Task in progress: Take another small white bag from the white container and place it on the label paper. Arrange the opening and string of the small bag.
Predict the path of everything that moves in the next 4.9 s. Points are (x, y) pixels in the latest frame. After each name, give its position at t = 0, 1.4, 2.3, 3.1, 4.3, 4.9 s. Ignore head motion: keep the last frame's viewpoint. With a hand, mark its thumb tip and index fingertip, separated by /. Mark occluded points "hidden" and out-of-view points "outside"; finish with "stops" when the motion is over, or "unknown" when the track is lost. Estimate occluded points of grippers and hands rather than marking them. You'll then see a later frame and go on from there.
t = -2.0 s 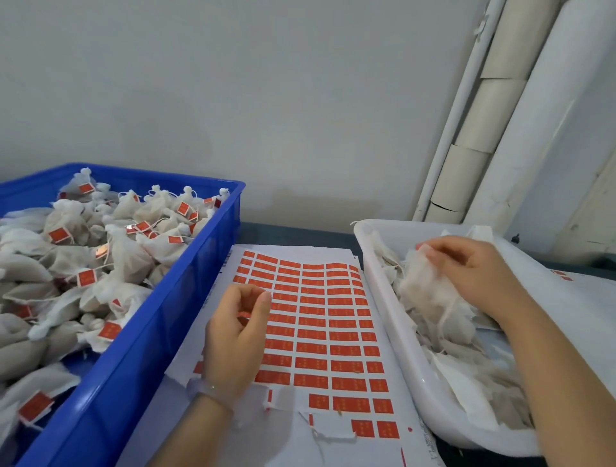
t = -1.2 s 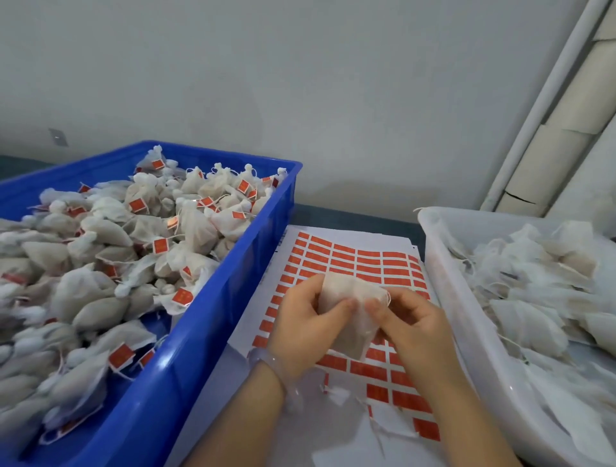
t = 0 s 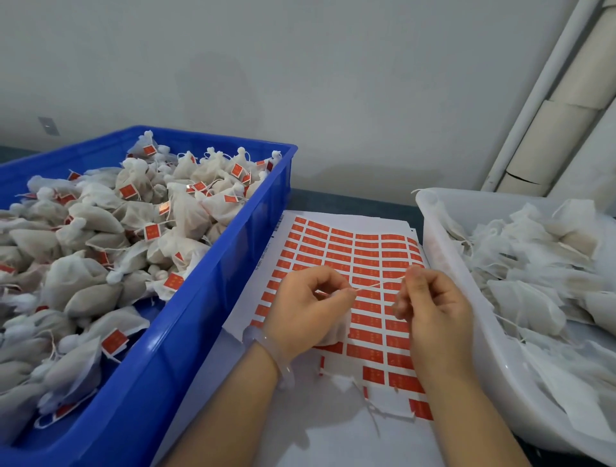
small white drawstring bag: (334, 325) (361, 324) (341, 320) (351, 335) (354, 328) (349, 326)
left hand: (355, 284)/(358, 291) (360, 313)/(365, 296) (353, 270)/(353, 299) (361, 295)/(369, 306) (357, 284)/(365, 292) (352, 282)/(363, 290)
right hand: (416, 269)/(396, 281) (364, 287)/(356, 293) (343, 299)/(344, 296) (371, 285)/(358, 282) (361, 296)/(343, 280) (352, 295)/(353, 301)

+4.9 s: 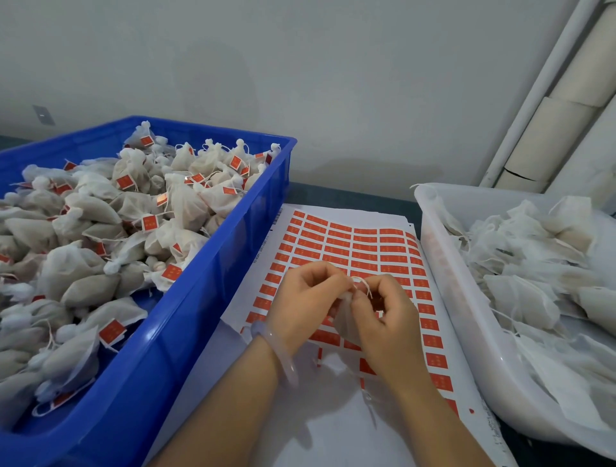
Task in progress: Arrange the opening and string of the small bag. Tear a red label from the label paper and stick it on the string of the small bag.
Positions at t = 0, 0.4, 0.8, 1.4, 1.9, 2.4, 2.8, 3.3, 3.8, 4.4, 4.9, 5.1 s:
small white drawstring bag: (346, 318) (344, 316) (348, 316) (344, 316) (350, 315) (356, 324) (356, 325) (356, 326) (340, 319) (330, 316) (338, 314) (324, 301)
left hand: (350, 274)/(361, 282) (349, 276)/(358, 275) (349, 277)/(356, 289) (344, 279)/(353, 283) (348, 282)/(357, 291) (365, 296)/(361, 292) (364, 290)/(367, 298) (351, 293)/(360, 304) (337, 277)/(344, 288) (338, 276)/(346, 286) (338, 275)/(347, 282) (322, 253)/(333, 259)
right hand: (350, 287)/(351, 292) (351, 289)/(352, 293) (350, 287)/(356, 292) (344, 287)/(347, 272) (360, 284)/(353, 285) (365, 278)/(361, 282) (367, 278)/(364, 282) (374, 279)/(370, 282) (374, 273)/(358, 276) (381, 269)/(368, 276) (395, 265)/(376, 268) (393, 260)/(381, 261)

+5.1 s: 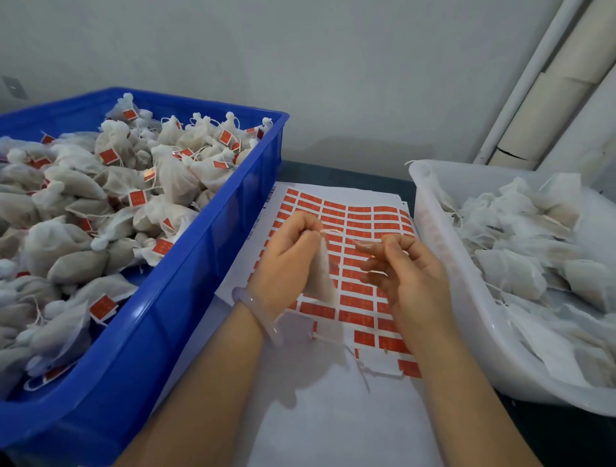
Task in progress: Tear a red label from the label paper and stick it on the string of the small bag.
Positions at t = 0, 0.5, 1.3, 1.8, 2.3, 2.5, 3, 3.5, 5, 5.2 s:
small white drawstring bag: (320, 274) (319, 282) (318, 288) (316, 291) (320, 303) (316, 330) hidden hidden (322, 293) (325, 298)
red label: (372, 340) (372, 340) (365, 345) (372, 341) (383, 331) (383, 327) (395, 321) (396, 323) (378, 243) (373, 242)
left hand: (317, 227)/(328, 232) (311, 222)/(323, 234) (310, 228)/(319, 240) (315, 224)/(322, 234) (349, 233)/(341, 247) (372, 287)/(350, 290) (372, 320)/(379, 312) (384, 300)/(394, 293) (339, 241)/(349, 233) (349, 253)/(355, 241)
right hand: (388, 233)/(376, 234) (367, 340)/(345, 337) (359, 337)/(352, 346) (360, 321)/(358, 326) (383, 289)/(376, 300) (386, 286)/(378, 298) (398, 281)/(389, 294) (392, 286)/(385, 289) (387, 244)/(380, 243) (390, 247)/(377, 243)

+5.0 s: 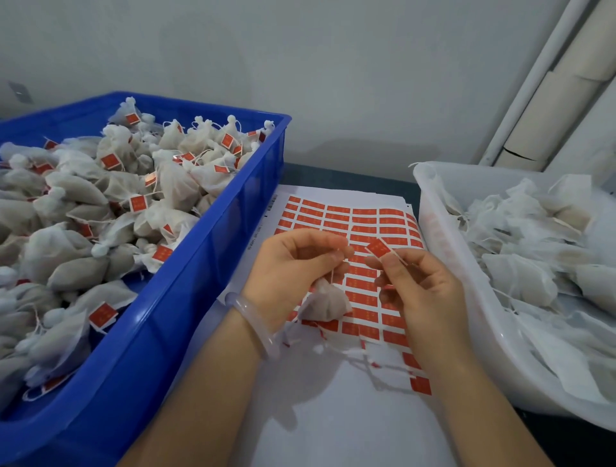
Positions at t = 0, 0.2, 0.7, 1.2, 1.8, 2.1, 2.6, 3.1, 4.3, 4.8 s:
small white drawstring bag: (324, 301) (327, 307) (335, 317) (337, 319) (339, 318) stops
red label: (382, 251) (376, 251) (361, 267) (364, 268) (365, 269) (368, 265) (374, 258) (372, 258) (367, 260) (364, 260)
left hand: (341, 248)/(352, 239) (352, 260)/(358, 248) (372, 281)/(380, 246) (374, 288)/(388, 248) (376, 286)/(390, 248) (387, 274)/(388, 236) (372, 257)/(374, 244) (365, 256)/(371, 243) (368, 257)/(373, 253) (363, 257)/(370, 250)
right hand: (391, 251)/(383, 250) (394, 255)/(380, 250) (374, 262)/(374, 258) (374, 262)/(378, 259) (375, 263)/(382, 259) (374, 262)/(385, 258) (380, 262)/(396, 243) (382, 264)/(389, 257) (379, 264)/(379, 256) (374, 267)/(370, 255)

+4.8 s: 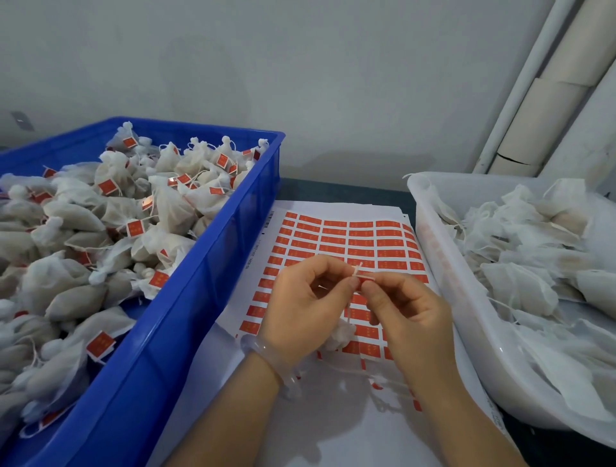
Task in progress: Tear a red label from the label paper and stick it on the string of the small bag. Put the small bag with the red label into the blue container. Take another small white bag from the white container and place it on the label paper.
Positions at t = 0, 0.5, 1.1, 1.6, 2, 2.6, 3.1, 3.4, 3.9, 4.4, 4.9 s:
small white drawstring bag: (338, 335) (326, 288) (191, 198) stops
red label: (360, 278) hidden hidden (214, 191) stops
small white drawstring bag: hidden hidden hidden hidden (496, 295) (498, 281) (515, 234) (399, 260) (357, 298) (354, 312) (351, 319)
left hand: (358, 276)/(365, 270) (285, 225)/(305, 229) (269, 228)/(295, 239) (366, 320)/(364, 315) (362, 324)/(357, 327) (361, 320)/(356, 317) (367, 297)/(359, 271) (343, 256)/(347, 225) (342, 268)/(347, 255) (336, 261)/(339, 248) (342, 271)/(339, 262)
right hand: (369, 287)/(364, 274) (335, 270)/(337, 269) (256, 163)/(263, 148) (497, 261)/(495, 260) (467, 317)/(450, 281) (504, 242)/(481, 253) (546, 195)/(524, 198) (417, 197)/(395, 206) (379, 265)/(364, 264) (355, 282)/(359, 266) (345, 283)/(346, 278)

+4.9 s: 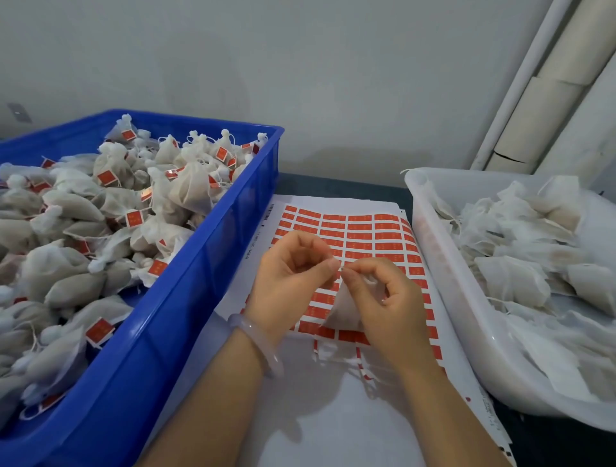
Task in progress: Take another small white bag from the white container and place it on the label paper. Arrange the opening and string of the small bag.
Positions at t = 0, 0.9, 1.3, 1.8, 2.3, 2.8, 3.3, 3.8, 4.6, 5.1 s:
small white drawstring bag: (347, 306) (347, 301) (336, 310) (334, 296) (334, 279) (357, 296) (354, 291) (344, 309) (351, 313) (348, 318)
left hand: (339, 260)/(336, 251) (339, 277)/(346, 238) (358, 266)/(359, 265) (340, 247)/(334, 264) (343, 274)/(335, 255) (350, 263)/(358, 256) (333, 263)/(343, 256) (335, 264)/(345, 272) (349, 271)/(358, 277) (351, 269)/(357, 280)
right hand: (342, 271)/(343, 267) (362, 263)/(363, 253) (406, 250)/(396, 238) (346, 280)/(333, 290) (342, 282)/(337, 278) (355, 271)/(346, 269) (346, 278)/(349, 266) (355, 272)/(348, 261) (357, 261)/(340, 256) (345, 273)/(332, 278)

